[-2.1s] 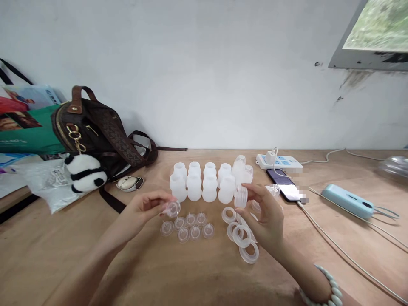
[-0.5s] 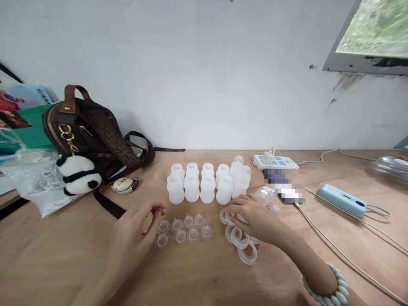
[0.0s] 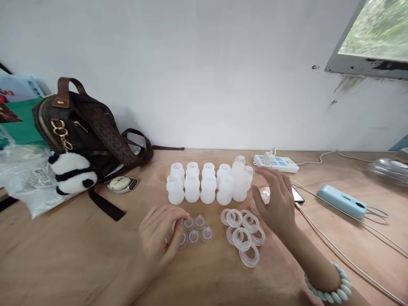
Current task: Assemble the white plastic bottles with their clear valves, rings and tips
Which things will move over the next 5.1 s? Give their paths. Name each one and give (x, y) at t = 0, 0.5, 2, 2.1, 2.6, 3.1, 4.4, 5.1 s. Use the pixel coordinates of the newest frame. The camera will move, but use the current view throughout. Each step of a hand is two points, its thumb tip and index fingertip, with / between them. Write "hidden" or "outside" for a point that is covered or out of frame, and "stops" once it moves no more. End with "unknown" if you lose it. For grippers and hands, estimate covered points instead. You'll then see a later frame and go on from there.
white plastic bottle: (241, 188) (243, 191) (194, 231) (193, 223) (195, 225) (201, 229) (194, 230) (217, 214)
clear dome cap: (247, 173) (255, 182) (293, 191) (301, 180) (273, 212) stops
translucent screw ring: (245, 179) (250, 186) (221, 224) (219, 214) (220, 215) (226, 219) (228, 225) (243, 230)
clear bottle tip: hidden hidden (232, 221) (230, 207) (232, 208) (236, 215) (239, 224) (251, 223)
left hand: (179, 217)/(190, 220) (179, 225)/(191, 225) (188, 232)/(190, 226) (187, 230)/(187, 221) (191, 231)/(188, 218) (201, 239)/(198, 220) (181, 215)/(188, 226) (198, 238)/(196, 209)
right hand: (255, 185)/(251, 172) (250, 183)/(249, 169) (305, 185)/(324, 187) (295, 178)/(311, 177) (282, 201)/(283, 196) (223, 217)/(222, 220) (234, 236)/(225, 230) (241, 241)/(236, 215)

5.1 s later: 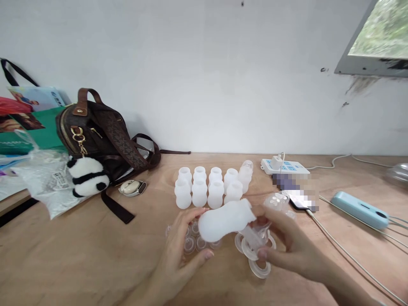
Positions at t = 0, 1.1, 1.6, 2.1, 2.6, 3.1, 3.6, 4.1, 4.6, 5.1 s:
white plastic bottle: (226, 220) (251, 193) stops
translucent screw ring: (254, 238) (266, 207) (226, 247) (220, 259) (221, 266) (221, 269) (232, 282) (272, 210) (261, 203) (258, 229)
clear bottle tip: (263, 231) (278, 203) (234, 246) (228, 259) (227, 266) (228, 270) (221, 277) (171, 224) (160, 239) (161, 239)
left hand: (208, 245)/(205, 214) (200, 241)/(210, 237) (219, 243)/(225, 254) (227, 256)/(216, 250) (228, 265)/(212, 251) (225, 263)/(202, 248) (223, 274)/(200, 251) (172, 220)/(170, 214) (163, 229)/(164, 231) (154, 209)/(153, 207)
right hand: (252, 249)/(246, 222) (259, 206)/(264, 193) (238, 257)/(232, 253) (234, 264)/(224, 270) (226, 279)/(221, 267) (232, 281)/(224, 271) (248, 290)/(238, 272) (266, 215)/(271, 197) (262, 213)/(254, 198) (256, 220)/(249, 215)

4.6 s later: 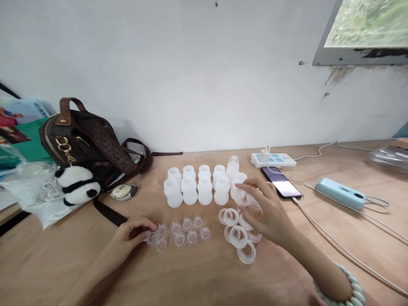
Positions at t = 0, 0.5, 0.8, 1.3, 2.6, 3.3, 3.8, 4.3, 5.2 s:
translucent screw ring: (241, 196) (241, 219) (236, 224) stops
white plastic bottle: (231, 173) (231, 173) (231, 173) (235, 155) (171, 217) (204, 247) (205, 250) (206, 258) (202, 246)
clear dome cap: (233, 162) (233, 162) (233, 162) (268, 137) (288, 179) (270, 205) stops
translucent screw ring: hidden hidden hidden (257, 145) (196, 201) (228, 236) (233, 242) (234, 247) (232, 234)
clear bottle tip: hidden hidden hidden hidden (204, 194) (238, 234) (243, 240) (244, 245) (242, 231)
left hand: (154, 229)/(156, 231) (143, 211)/(143, 209) (173, 206)/(180, 205) (197, 228)/(191, 206) (170, 215)/(166, 215) (204, 258)/(197, 241) (207, 267)/(200, 238) (209, 289)/(193, 253) (204, 265)/(195, 240)
right hand: (244, 204)/(235, 191) (240, 212)/(233, 208) (238, 163)/(236, 159) (253, 149)/(257, 143) (282, 184)/(283, 176) (234, 269)/(221, 225) (232, 260)/(227, 233) (234, 266)/(224, 235) (235, 270)/(227, 214)

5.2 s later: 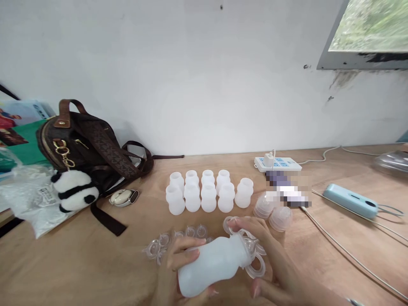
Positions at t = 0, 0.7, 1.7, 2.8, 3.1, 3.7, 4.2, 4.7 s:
white plastic bottle: (210, 264) (210, 263) (257, 198) (244, 183) stops
translucent screw ring: (243, 249) (246, 255) (289, 215) (252, 194) (252, 200) (218, 253) (210, 271) (208, 267)
clear bottle tip: (253, 246) (258, 253) (300, 216) hidden hidden (228, 251) (218, 272) (218, 267)
left hand: (212, 285)/(202, 255) (214, 288)/(203, 253) (196, 285)/(195, 236) (189, 291)/(196, 247) (188, 292)/(197, 248) (202, 267)/(214, 257) (209, 274)/(213, 276) (210, 266)/(210, 276)
right hand: (248, 293)/(236, 226) (247, 265)/(237, 250) (280, 221)/(275, 201) (243, 201)/(253, 199) (245, 204)/(251, 200) (223, 269)/(219, 252) (221, 271)/(216, 275) (222, 269)/(213, 272)

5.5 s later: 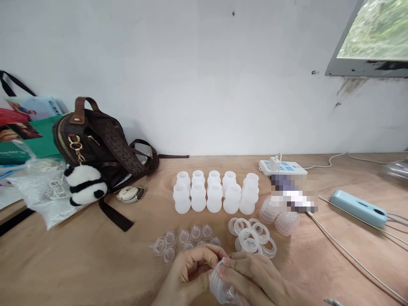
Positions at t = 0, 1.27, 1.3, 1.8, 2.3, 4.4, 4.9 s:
translucent screw ring: (221, 283) (260, 205) (260, 206) (255, 194) (253, 221) (256, 226) (256, 226)
clear bottle tip: (229, 292) (155, 259) (155, 258) (152, 257) (153, 252) stops
left hand: (219, 275)/(221, 279) (157, 258)/(151, 264) (156, 255)/(151, 261) (147, 243)/(154, 232) (129, 257)/(138, 240) unknown
right hand: (235, 284)/(218, 273) (266, 217)/(273, 198) (265, 217)/(272, 198) (262, 204)/(259, 186) (265, 227)/(255, 220) unknown

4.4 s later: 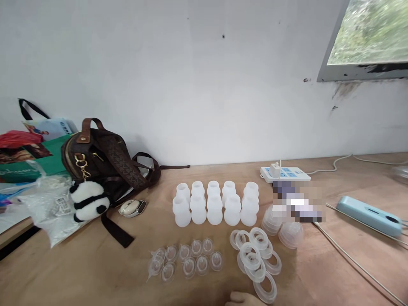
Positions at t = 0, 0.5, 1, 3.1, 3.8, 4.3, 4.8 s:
translucent screw ring: (258, 238) (258, 238) (258, 238) (258, 238) (257, 240) (254, 245) (250, 256)

